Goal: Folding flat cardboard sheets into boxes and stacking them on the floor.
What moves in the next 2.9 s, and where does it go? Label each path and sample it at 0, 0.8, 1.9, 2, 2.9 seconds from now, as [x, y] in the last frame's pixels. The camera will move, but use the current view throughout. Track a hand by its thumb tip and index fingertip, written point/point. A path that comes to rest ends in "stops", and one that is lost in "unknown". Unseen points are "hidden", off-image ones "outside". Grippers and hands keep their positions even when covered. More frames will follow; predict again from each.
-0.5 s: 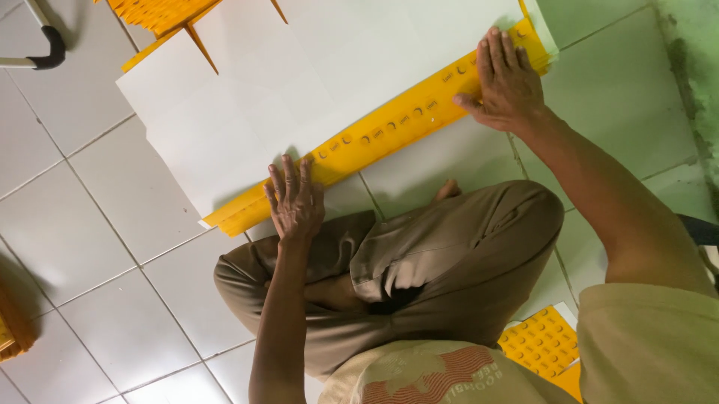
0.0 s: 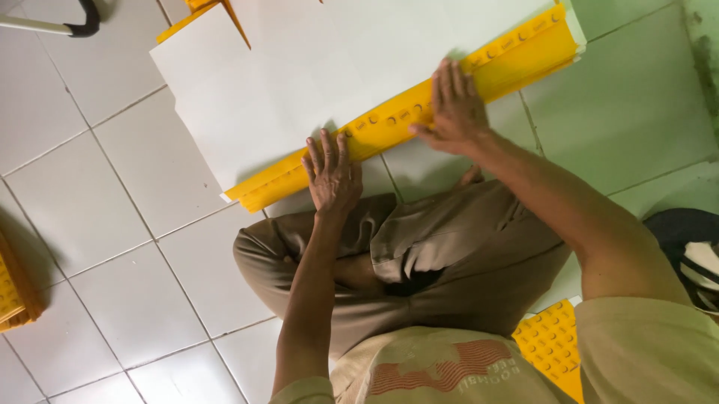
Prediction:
left hand: [355, 165]/[340, 135] [357, 173]/[342, 140] [315, 204]/[256, 174] [311, 203]/[248, 178] [283, 217]/[235, 181]
right hand: [410, 124]/[436, 71] [501, 57]/[548, 21] [405, 160]/[398, 103] [405, 162]/[398, 104] [305, 203]/[284, 166]

